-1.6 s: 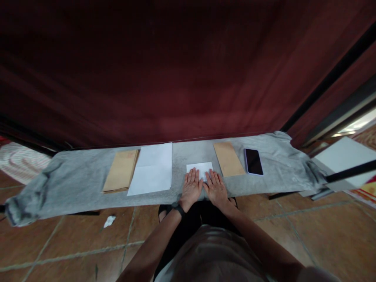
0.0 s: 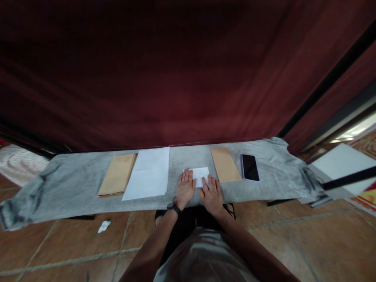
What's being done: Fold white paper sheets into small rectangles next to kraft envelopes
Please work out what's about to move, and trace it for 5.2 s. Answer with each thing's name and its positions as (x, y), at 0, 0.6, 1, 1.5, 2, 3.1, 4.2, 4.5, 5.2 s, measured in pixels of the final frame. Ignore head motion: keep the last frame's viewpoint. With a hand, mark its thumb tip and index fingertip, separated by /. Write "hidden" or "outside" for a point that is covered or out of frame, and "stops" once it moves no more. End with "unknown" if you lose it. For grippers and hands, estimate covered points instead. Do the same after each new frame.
left hand: (194, 180)/(191, 172) (193, 187)/(192, 176) (197, 190)/(195, 179) (194, 187)/(192, 177) (192, 190)/(188, 178) (197, 201)/(194, 191) (203, 188)/(203, 180) (205, 182)/(204, 173) (186, 181)/(185, 176)
right hand: (200, 190)/(204, 179) (195, 181)/(195, 174) (199, 182)/(200, 172) (200, 182)/(200, 172) (200, 182)/(200, 173) (187, 180)/(186, 173) (205, 196)/(204, 184) stops

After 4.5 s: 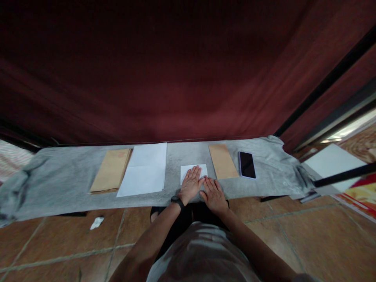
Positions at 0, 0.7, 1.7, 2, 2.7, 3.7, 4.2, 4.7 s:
left hand: (203, 179)/(202, 169) (183, 178)/(182, 173) (187, 178)/(179, 167) unknown
right hand: (201, 193)/(202, 181) (202, 192)/(203, 179) (205, 175)/(202, 172) (205, 183)/(202, 174) (202, 189)/(199, 180) (200, 178)/(199, 170) (198, 172)/(199, 164) (198, 182)/(196, 174)

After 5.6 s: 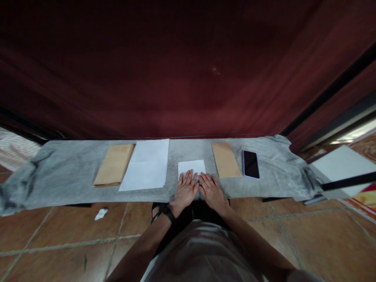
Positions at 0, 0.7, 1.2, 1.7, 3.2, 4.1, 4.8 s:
folded white paper: (192, 168) (192, 168) (192, 171) (193, 169) (203, 172) stops
kraft envelope: (113, 164) (113, 164) (113, 164) (113, 164) hidden (163, 173) (167, 181)
left hand: (197, 185)/(197, 175) (184, 180)/(180, 171) (182, 175)/(179, 168) unknown
right hand: (201, 188)/(198, 178) (201, 187)/(198, 177) (201, 187)/(198, 177) (199, 185)/(197, 174) (207, 178)/(209, 178) (186, 181)/(185, 180) (185, 185)/(183, 183)

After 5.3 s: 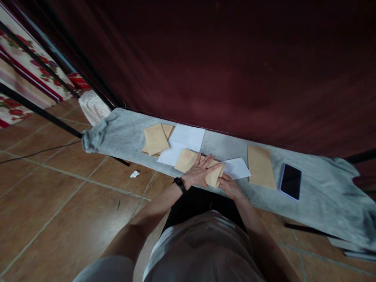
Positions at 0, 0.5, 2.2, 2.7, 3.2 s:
kraft envelope: (199, 167) (200, 166) (203, 173) (208, 174) (213, 183)
left hand: (208, 189)/(220, 165) (209, 186)/(218, 161) (214, 188)/(233, 179) (200, 182)/(215, 168) (207, 188)/(226, 178)

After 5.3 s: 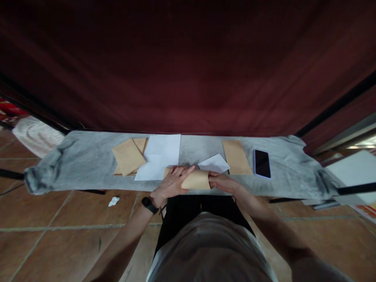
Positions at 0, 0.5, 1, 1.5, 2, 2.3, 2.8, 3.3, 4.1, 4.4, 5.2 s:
folded white paper: (214, 164) (213, 166) (212, 167) (221, 163) (217, 167) (214, 171) (214, 171) (216, 175) hidden hidden hidden
kraft envelope: (188, 179) (183, 174) (181, 175) (181, 175) (180, 176) (180, 176) (180, 174) (193, 174) (197, 170) (199, 166) (204, 159)
left hand: (188, 190)/(193, 167) (183, 186)/(184, 164) (181, 187)/(182, 165) (182, 188)/(181, 165) (182, 188)/(181, 165) (182, 187)/(181, 164) (183, 184)/(183, 162) (195, 187)/(197, 163) (196, 184)/(197, 163) (189, 179)/(179, 170) (208, 173)/(206, 171)

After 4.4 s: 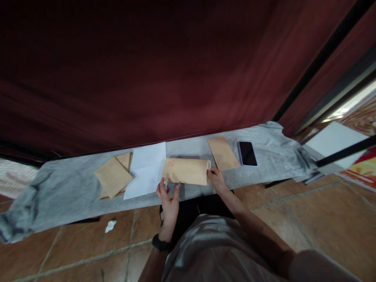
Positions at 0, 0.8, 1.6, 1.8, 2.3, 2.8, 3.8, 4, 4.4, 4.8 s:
kraft envelope: (186, 171) (190, 162) stops
left hand: (177, 187)/(167, 180) (196, 176)/(194, 174) (185, 170)/(185, 168) (192, 162)/(191, 155) (198, 155)/(195, 147) (201, 174)/(202, 164) (193, 186)/(198, 181) (187, 186)/(194, 180) stops
right hand: (205, 170)/(205, 174) (207, 170)/(205, 171) (202, 181)/(197, 175) (201, 181)/(197, 175) (200, 181)/(197, 175) (205, 179)/(199, 176) (199, 176)/(193, 173) (198, 172)/(191, 168) (193, 164)/(189, 157) (192, 158)/(188, 150)

